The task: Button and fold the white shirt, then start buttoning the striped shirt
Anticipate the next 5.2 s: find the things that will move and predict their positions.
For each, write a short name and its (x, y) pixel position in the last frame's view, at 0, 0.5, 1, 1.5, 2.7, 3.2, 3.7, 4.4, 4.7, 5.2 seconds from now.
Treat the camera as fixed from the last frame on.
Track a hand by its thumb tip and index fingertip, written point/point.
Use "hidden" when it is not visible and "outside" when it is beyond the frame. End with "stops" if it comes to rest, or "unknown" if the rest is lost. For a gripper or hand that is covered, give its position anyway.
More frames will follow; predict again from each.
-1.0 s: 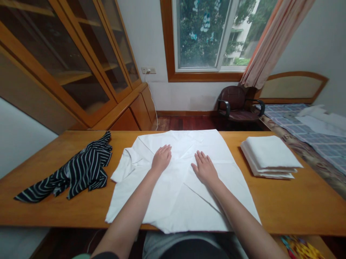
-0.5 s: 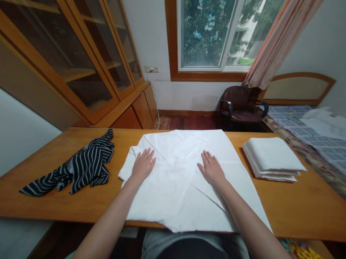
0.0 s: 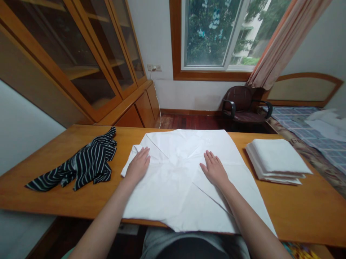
white shirt: (189, 176) (189, 176) (189, 176) (188, 175) (187, 174) (186, 173) (185, 169) (186, 169) (185, 169) (185, 172)
left hand: (150, 158)/(150, 151) (149, 160)/(148, 151) (150, 162)/(150, 155) (157, 145)/(152, 140) (165, 155)/(164, 149) (164, 153)/(163, 146) (162, 150)/(161, 144) (182, 173)/(185, 162) (177, 168)/(180, 158) (171, 169)/(175, 161)

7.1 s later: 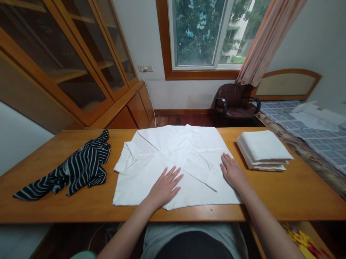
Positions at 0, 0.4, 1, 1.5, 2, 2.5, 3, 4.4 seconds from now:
white shirt: (179, 164) (179, 164) (179, 164) (178, 165) (178, 168) (180, 171) (180, 171) (190, 172)
left hand: (177, 186)/(182, 175) (173, 191)/(180, 179) (128, 165)/(127, 160) (124, 167)/(113, 162) (123, 167)/(116, 160) (128, 167)/(121, 158) (127, 163)/(124, 150) (153, 145)/(155, 140)
right hand: (222, 165)/(221, 157) (224, 166)/(222, 157) (225, 165)/(223, 158) (212, 161)/(210, 153) (212, 170)/(211, 162) (211, 157)/(210, 154) (208, 158)/(206, 154) (159, 185)/(154, 180)

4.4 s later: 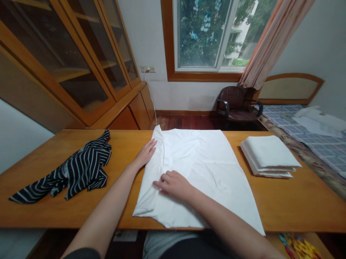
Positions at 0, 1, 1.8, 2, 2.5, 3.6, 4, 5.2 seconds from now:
left hand: (155, 148)/(157, 142) (163, 143)/(165, 138) (169, 142)/(169, 137) (171, 143)/(170, 137) (169, 144)/(168, 136) (169, 172)/(165, 159) (168, 173)/(165, 160) (162, 175)/(160, 161)
right hand: (161, 190)/(156, 185) (165, 173)/(169, 161) (171, 177)/(168, 171) (171, 179)/(169, 174) (190, 172)/(186, 166) (214, 161)/(215, 152) (224, 160)/(224, 153) (226, 161)/(224, 155)

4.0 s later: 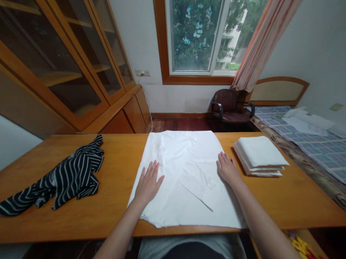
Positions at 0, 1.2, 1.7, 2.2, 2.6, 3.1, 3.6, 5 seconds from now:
white shirt: (184, 176) (182, 179) (181, 179) (181, 179) (187, 179) (196, 179) (195, 179) (199, 181)
left hand: (162, 176)/(159, 163) (157, 179)/(154, 165) (136, 172)/(131, 165) (137, 166)/(136, 155) (155, 159)/(160, 148) (179, 164)/(184, 160) (165, 159)/(167, 152) (173, 164)/(175, 156)

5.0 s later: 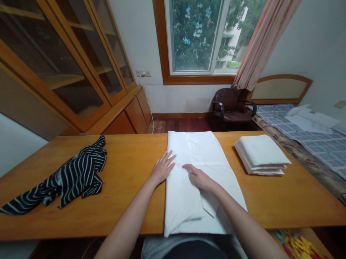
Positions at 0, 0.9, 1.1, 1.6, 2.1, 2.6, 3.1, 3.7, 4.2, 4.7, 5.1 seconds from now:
white shirt: (200, 180) (198, 179) (193, 173) (192, 171) (190, 172) (190, 173) (189, 173) (186, 177) (185, 179) stops
left hand: (174, 164)/(176, 156) (172, 162)/(174, 154) (168, 158)/(171, 152) (190, 209)/(188, 194) (183, 208)/(186, 205) (185, 171)/(187, 164) (182, 161)/(183, 152) (182, 170)/(182, 159) (187, 203)/(190, 184) (180, 175)/(183, 164) (177, 151)/(177, 144)
right hand: (192, 176)/(184, 167) (204, 168)/(204, 159) (199, 164)/(199, 155) (198, 162)/(198, 154) (197, 163)/(197, 154) (197, 163)/(197, 155) (200, 165)/(201, 155) (207, 166)/(206, 157) stops

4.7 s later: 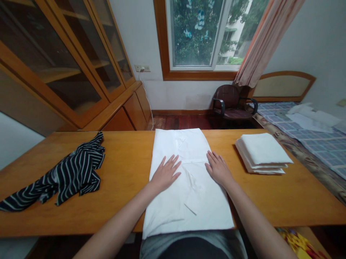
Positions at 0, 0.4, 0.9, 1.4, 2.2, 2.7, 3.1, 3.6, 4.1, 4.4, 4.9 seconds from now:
white shirt: (184, 178) (183, 177) (183, 181) (181, 178) (180, 178) (179, 178) (174, 179) (180, 179) (193, 178) stops
left hand: (180, 173)/(182, 162) (176, 148)/(176, 142) (165, 152)/(168, 150) (163, 158)/(163, 149) (153, 158)/(149, 150) (152, 159)/(147, 150) (147, 158)/(143, 148) (163, 149)/(166, 139) (182, 154)/(187, 150) (172, 157)/(174, 151) (175, 159)/(177, 152)
right hand: (207, 164)/(207, 154) (207, 164)/(207, 155) (209, 163)/(206, 157) (210, 162)/(206, 159) (210, 162)/(207, 160) (210, 162)/(206, 161) (205, 169)/(201, 164) (204, 172)/(199, 163) (205, 169)/(200, 162) (198, 159)/(199, 160) (196, 155)/(200, 158)

